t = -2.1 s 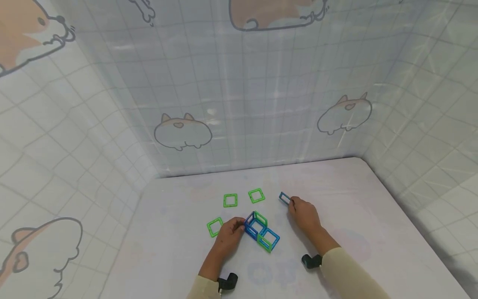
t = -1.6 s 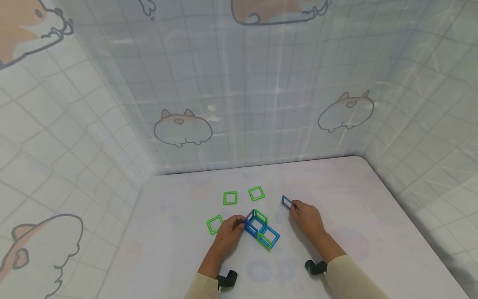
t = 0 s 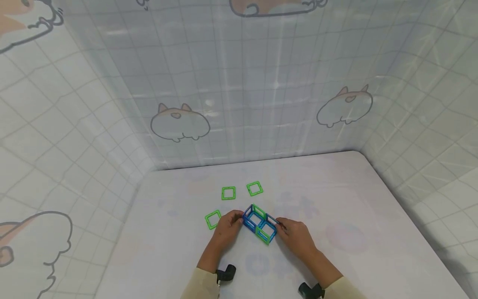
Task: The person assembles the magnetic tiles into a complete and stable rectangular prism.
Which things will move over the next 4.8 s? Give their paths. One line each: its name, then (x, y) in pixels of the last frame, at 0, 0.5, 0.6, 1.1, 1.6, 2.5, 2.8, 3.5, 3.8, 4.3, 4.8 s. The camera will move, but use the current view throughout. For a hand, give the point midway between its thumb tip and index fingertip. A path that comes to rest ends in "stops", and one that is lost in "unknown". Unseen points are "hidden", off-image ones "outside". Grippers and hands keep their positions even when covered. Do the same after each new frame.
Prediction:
blue and green magnetic tile structure: (260, 224) (259, 226) (259, 226) (256, 231) (254, 232) stops
orange and blue square magnetic tile: (272, 222) (271, 230) (270, 233) (259, 244) (250, 246) (244, 244) stops
left hand: (237, 219) (238, 218) (238, 218) (237, 218) (236, 218) (232, 215) (233, 217) (234, 219) (234, 218) (215, 216) (210, 215)
right hand: (269, 225) (268, 237) (266, 241) (248, 256) (236, 260) (239, 266) (267, 260) (260, 230) (257, 233) (258, 234) (261, 234)

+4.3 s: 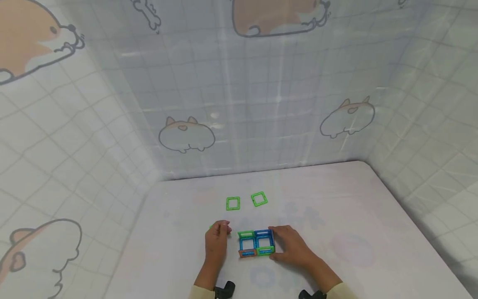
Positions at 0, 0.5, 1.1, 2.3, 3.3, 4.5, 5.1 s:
green square magnetic tile: (219, 228) (221, 227) (224, 227) (223, 234) (236, 246) (241, 241) (241, 242)
left hand: (220, 224) (215, 224) (217, 230) (217, 235) (229, 246) (232, 237) (221, 213)

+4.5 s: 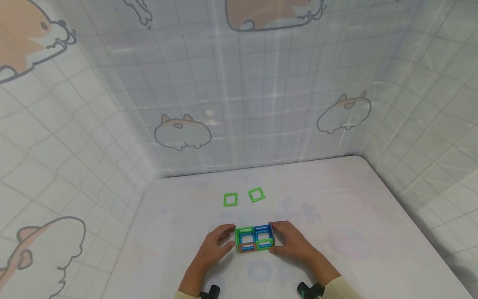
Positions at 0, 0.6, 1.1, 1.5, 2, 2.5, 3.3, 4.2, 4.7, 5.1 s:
green square magnetic tile: (231, 199) (231, 199) (231, 200) (235, 199) (237, 204) (236, 215) (238, 221) (246, 234) stops
left hand: (229, 235) (218, 211) (223, 205) (227, 204) (227, 209) (225, 219) (231, 226) (240, 239) (235, 240) (233, 242)
right hand: (262, 238) (263, 237) (263, 238) (263, 238) (263, 237) (264, 237) (264, 237) (264, 237) (265, 238) (273, 226)

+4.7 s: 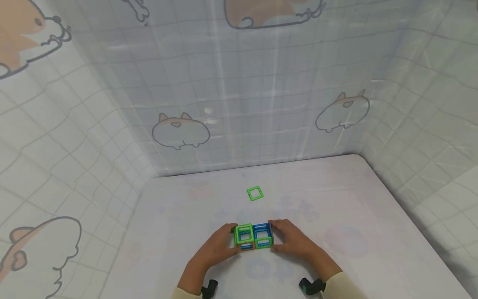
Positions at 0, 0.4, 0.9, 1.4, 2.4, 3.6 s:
green square magnetic tile: (255, 194) (255, 194) (255, 194) (254, 193) (263, 199) (268, 217)
right hand: (264, 237) (272, 225) (265, 203) (251, 194) (258, 201) (261, 221)

